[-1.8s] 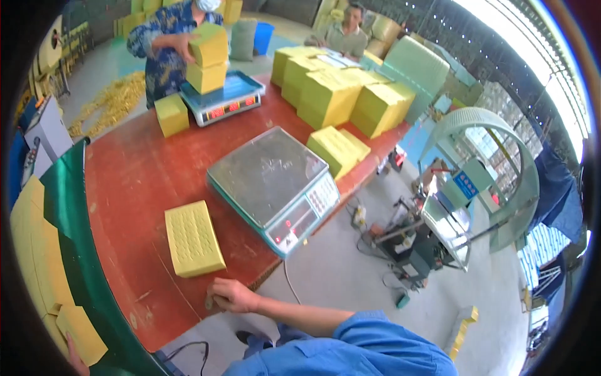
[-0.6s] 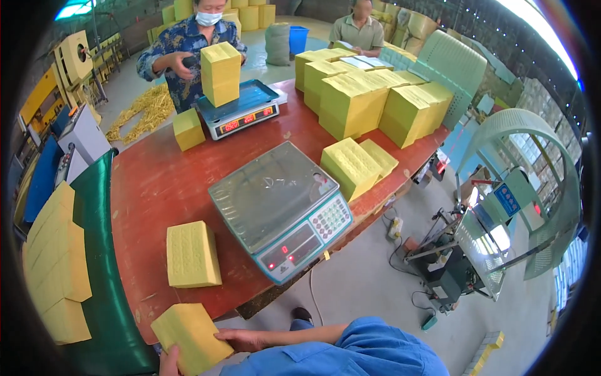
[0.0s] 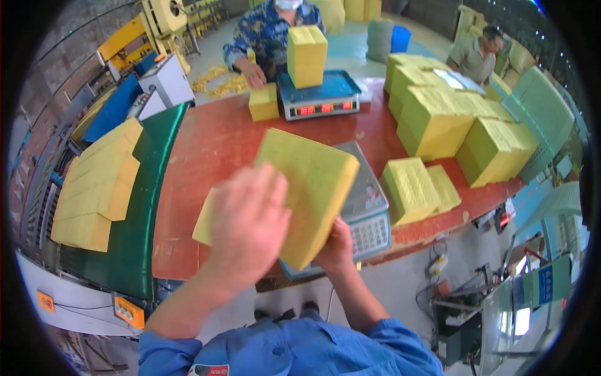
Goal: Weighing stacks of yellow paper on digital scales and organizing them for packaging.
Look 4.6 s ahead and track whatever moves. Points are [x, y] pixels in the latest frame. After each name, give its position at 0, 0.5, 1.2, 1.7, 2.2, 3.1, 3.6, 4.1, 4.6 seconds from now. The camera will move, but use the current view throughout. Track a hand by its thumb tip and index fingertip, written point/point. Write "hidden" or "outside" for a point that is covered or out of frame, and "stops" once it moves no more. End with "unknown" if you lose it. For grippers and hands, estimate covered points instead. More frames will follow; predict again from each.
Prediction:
thick yellow paper stack: [305, 193] [335, 160] [319, 171] stops
thick yellow paper stack: [116, 188] [116, 188] [116, 188] [123, 198] [124, 198] [169, 260] [172, 269] [176, 275] [171, 269]
left hand: [272, 212]/[274, 172] [307, 179]/[312, 174] [143, 240]/[149, 238] [109, 197]/[110, 198] [109, 197]/[111, 197] [146, 245]/[140, 233] [163, 284]/[174, 275] [165, 286]/[177, 276] [163, 283]/[156, 266]
right hand: [336, 218]/[314, 203] [353, 177]/[355, 158] [281, 221]/[268, 197] [203, 277]/[198, 273] [201, 279]/[198, 273] [182, 254]/[175, 235] [184, 276]/[184, 257] [186, 280]/[187, 262] [211, 261]/[219, 246]

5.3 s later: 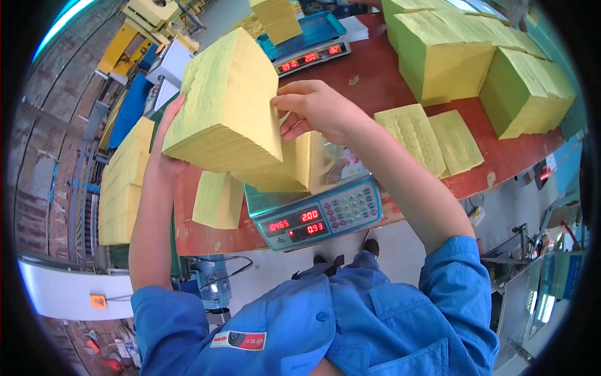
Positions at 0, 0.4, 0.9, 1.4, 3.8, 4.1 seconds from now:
thick yellow paper stack: [225, 103] [242, 112] [256, 116] [261, 115] [249, 115] [249, 115]
left hand: [182, 99]/[208, 91] [207, 90]/[242, 96] [229, 82]/[264, 89] [240, 83]/[278, 94] unknown
right hand: [273, 103]/[271, 105] [304, 100]/[296, 101] [338, 93]/[338, 90] [337, 97]/[339, 92] [378, 257]/[369, 259] [373, 253]/[364, 253]

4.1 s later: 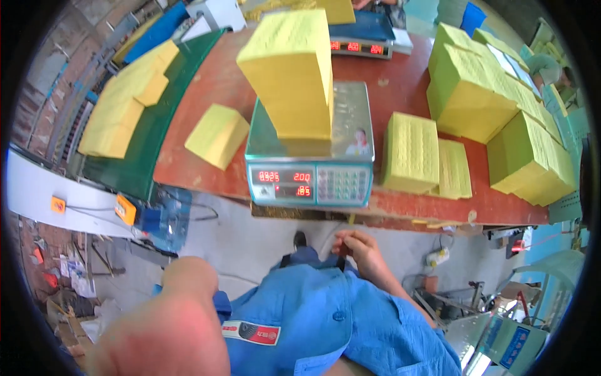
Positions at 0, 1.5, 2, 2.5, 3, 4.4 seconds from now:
thin sheaf of yellow paper: hidden [348, 195] [339, 220] [385, 214] [378, 214] [451, 160]
right hand: [346, 238]/[337, 235] [366, 221]/[369, 195] [358, 232]/[360, 213] [409, 226]/[409, 212] [398, 231]/[396, 221] [462, 178]/[460, 173]

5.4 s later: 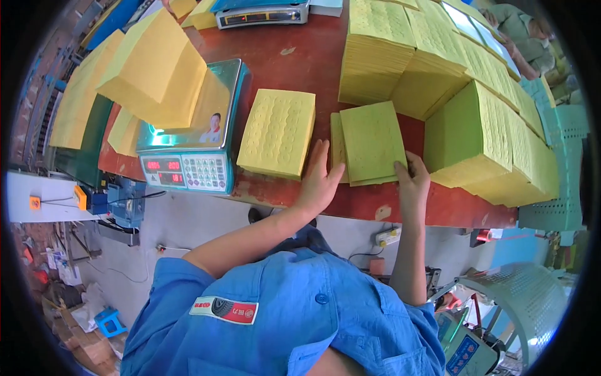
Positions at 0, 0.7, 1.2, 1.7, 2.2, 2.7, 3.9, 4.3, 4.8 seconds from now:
thick yellow paper stack: [177, 99] [177, 99] [177, 99] [177, 99] [177, 99] [211, 129] [382, 154] [391, 160] [412, 144]
thick yellow paper stack: [141, 64] [141, 64] [141, 64] [141, 64] [141, 61] [164, 81] [399, 103] [415, 111] [437, 115]
thin sheaf of yellow paper: [373, 141] [362, 139] [363, 149] [349, 165] [329, 188] stops
left hand: [341, 165]/[324, 143] [348, 159]/[337, 138] [350, 166]/[338, 146] [84, 113]/[96, 93] [132, 41]/[152, 44] [147, 52]/[174, 60] [397, 74]/[397, 92] [409, 92]/[406, 105] [434, 104]/[437, 123]
right hand: [398, 164]/[401, 154] [393, 166]/[395, 159] [387, 177]/[393, 166] [367, 197]/[375, 184] [359, 214]/[371, 206] [223, 166]/[217, 158] [416, 154]/[403, 149] [401, 184]/[414, 181] [392, 187]/[408, 179]

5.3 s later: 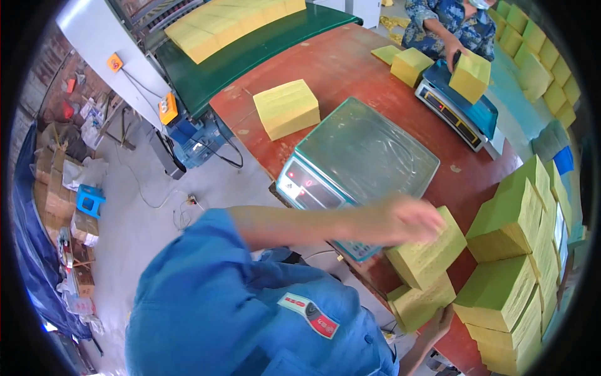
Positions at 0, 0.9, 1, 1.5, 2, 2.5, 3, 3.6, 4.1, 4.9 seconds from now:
medium yellow paper stack: [286, 108] [283, 147] [267, 151] [257, 149] [248, 128] [382, 137] [375, 141] [347, 161] stops
embossed yellow paper stack: [430, 252] [430, 252] [430, 252] [430, 252] [430, 252] [430, 252] [430, 252] [415, 241] [373, 282] [357, 305]
left hand: [427, 239]/[440, 227] [269, 132]/[269, 131] [255, 138]/[262, 130] [263, 140]/[273, 118] [243, 108]/[260, 110] [369, 112]/[387, 125] [359, 109]/[367, 87] [444, 227]/[446, 212] [405, 280]/[425, 252] [338, 289]/[349, 282]
right hand: [444, 309]/[451, 301] [262, 195]/[266, 195] [253, 194]/[260, 185] [252, 174]/[253, 164] [236, 168]/[251, 151] [356, 164]/[385, 143] [346, 196]/[369, 186] [407, 301]/[421, 296] [376, 308]/[376, 294] [350, 330]/[355, 316]

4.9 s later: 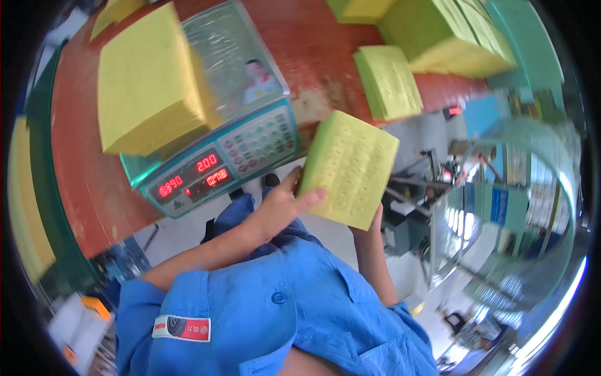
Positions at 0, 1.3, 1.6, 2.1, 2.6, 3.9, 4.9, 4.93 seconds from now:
embossed yellow paper stack: [347, 169] [105, 33] [107, 41] [117, 41] stops
right hand: [373, 187]/[357, 173] [249, 4]/[215, 13] [184, 6]/[167, 20] [189, 21]/[174, 31] outside/[198, 5] [335, 101]/[334, 94] [331, 144]/[324, 139] [337, 147]/[331, 142]

